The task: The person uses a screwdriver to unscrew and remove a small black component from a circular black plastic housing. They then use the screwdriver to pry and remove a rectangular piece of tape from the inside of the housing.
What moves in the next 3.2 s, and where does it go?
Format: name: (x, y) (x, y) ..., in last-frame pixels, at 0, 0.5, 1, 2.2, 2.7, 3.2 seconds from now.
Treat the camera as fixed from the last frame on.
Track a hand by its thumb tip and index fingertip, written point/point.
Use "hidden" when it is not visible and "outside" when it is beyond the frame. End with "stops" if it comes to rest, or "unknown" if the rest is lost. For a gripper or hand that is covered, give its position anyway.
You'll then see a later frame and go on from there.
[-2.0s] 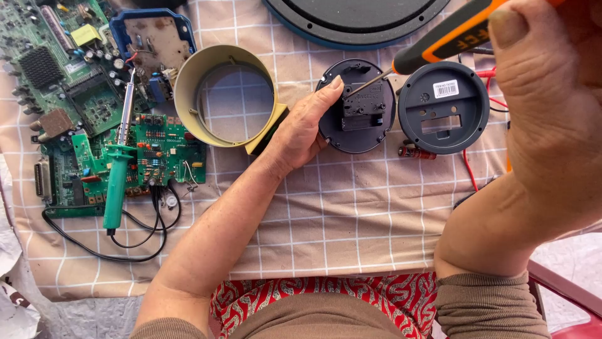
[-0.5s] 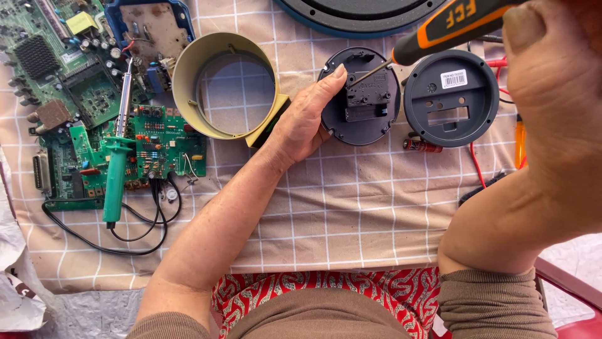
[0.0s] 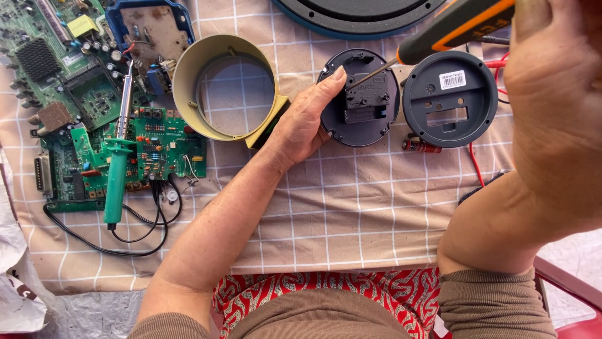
right hand: (585, 21)/(555, 20) outside outside unknown

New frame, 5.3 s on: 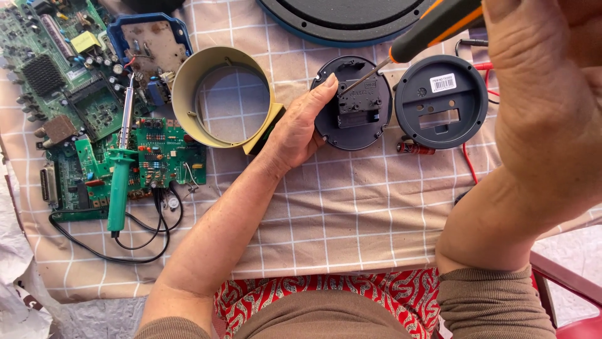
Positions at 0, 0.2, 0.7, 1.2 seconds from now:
orange and black screwdriver: (432, 28) (433, 44) stops
right hand: outside/(542, 73) (511, 3)/(527, 29) outside/(478, 3) outside

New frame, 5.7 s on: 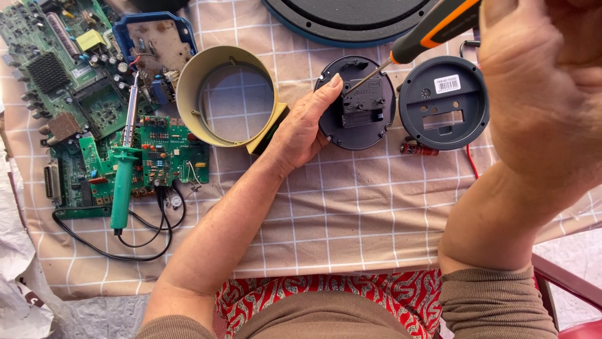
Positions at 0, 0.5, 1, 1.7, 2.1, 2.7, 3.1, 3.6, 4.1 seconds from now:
orange and black screwdriver: (433, 31) (430, 34) (426, 38) (434, 25) (436, 38) outside (516, 262) (474, 253) (414, 246)
black disc with clock movement: (357, 103) (357, 103) (358, 103) (358, 103) (358, 103) (344, 87) (335, 79) (318, 85) (349, 132)
left hand: (340, 80)/(358, 83) (340, 79)/(359, 83) (341, 80)/(360, 85) (341, 80)/(360, 84) (342, 82)/(363, 88) (319, 70)/(339, 69) (314, 67)/(333, 63) (297, 72)/(321, 68) (330, 123)/(353, 124)
right hand: outside/(548, 63) (556, 1)/(556, 39) outside outside/(521, 30) outside outside (500, 166)/(494, 142) (460, 191)/(461, 191) (401, 176)/(385, 169)

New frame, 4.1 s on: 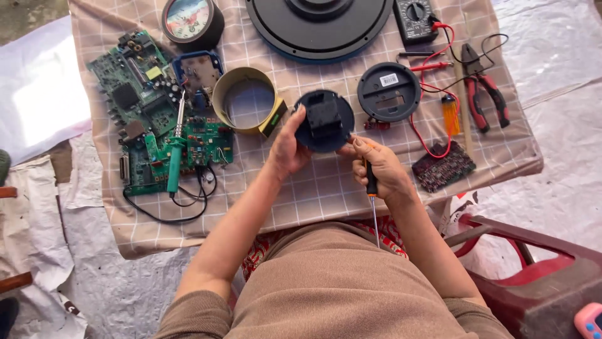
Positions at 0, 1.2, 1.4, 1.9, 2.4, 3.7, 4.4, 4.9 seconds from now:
orange and black screwdriver: (372, 188) (360, 152) (371, 156) (406, 154) (416, 168) (414, 161) (431, 187) (407, 188)
black disc with clock movement: (324, 121) (333, 100) (333, 100) (338, 95) (338, 95) (338, 95) (354, 89) (376, 79)
round black back cover with barcode: (388, 91) (388, 91) (388, 91) (388, 91) (388, 91) (416, 80) (410, 122) (376, 132)
olive-yellow cylindrical clock housing: (245, 100) (245, 100) (245, 100) (254, 98) (292, 125) (277, 92) stops
left hand: (305, 108)/(320, 108) (274, 146)/(247, 121) (278, 142)/(255, 114) (272, 138)/(261, 126) (294, 172)/(289, 152) (319, 157)/(314, 139) (360, 128)/(336, 97) (336, 129)/(329, 104)
right hand: (355, 138)/(347, 138) (347, 110)/(350, 113) (353, 109)/(350, 110) (411, 107)/(407, 105) (416, 121)/(415, 119) (415, 115)/(419, 113) (408, 167)/(410, 160) (384, 173)/(384, 165)

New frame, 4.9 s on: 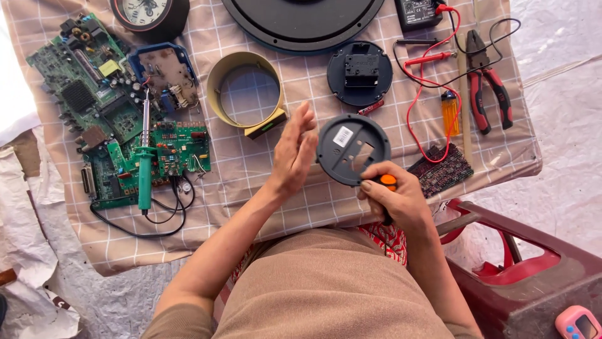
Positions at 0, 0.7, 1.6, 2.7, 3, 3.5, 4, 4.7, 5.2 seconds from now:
orange and black screwdriver: (388, 202) (386, 182) (357, 153) (441, 177) (413, 167) (381, 167) (375, 166) (351, 173) (355, 172)
round black back cover with barcode: (354, 150) (319, 124) (318, 127) (313, 135) (313, 134) (317, 137) (311, 128) stops
left hand: (312, 137)/(305, 106) (310, 164)/(305, 141) (302, 158)/(304, 143) (298, 171)/(297, 162) (290, 146)/(298, 151) (306, 154)/(305, 149) (295, 136)/(281, 115) (289, 134)/(281, 115) (288, 133)/(282, 115)
right hand: (364, 185)/(364, 176) (409, 164)/(416, 162) (354, 155)/(371, 145) (465, 200)/(482, 177) (431, 189)/(439, 167) (403, 174)/(411, 163) (392, 175)/(401, 164) (353, 185)/(366, 173) (357, 182)/(370, 172)

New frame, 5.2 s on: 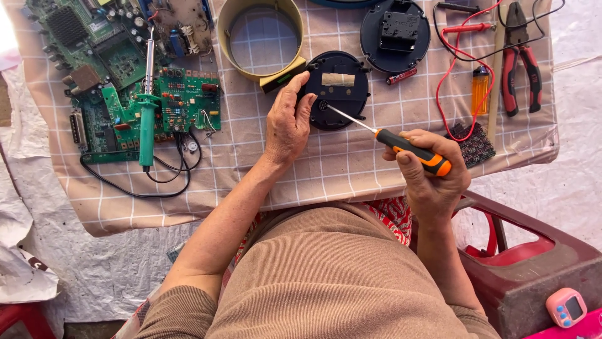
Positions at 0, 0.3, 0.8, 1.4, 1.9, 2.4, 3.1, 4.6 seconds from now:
orange and black screwdriver: (392, 140) (391, 140) (384, 141) (407, 123) (394, 100) (388, 88) (373, 49) (372, 53)
right hand: (395, 151)/(409, 141) (398, 149)/(410, 140) (391, 151)/(405, 142) (422, 141)/(440, 129) (408, 111)/(436, 102) (400, 91)/(426, 78) (386, 45)/(433, 23) (386, 56)/(433, 27)

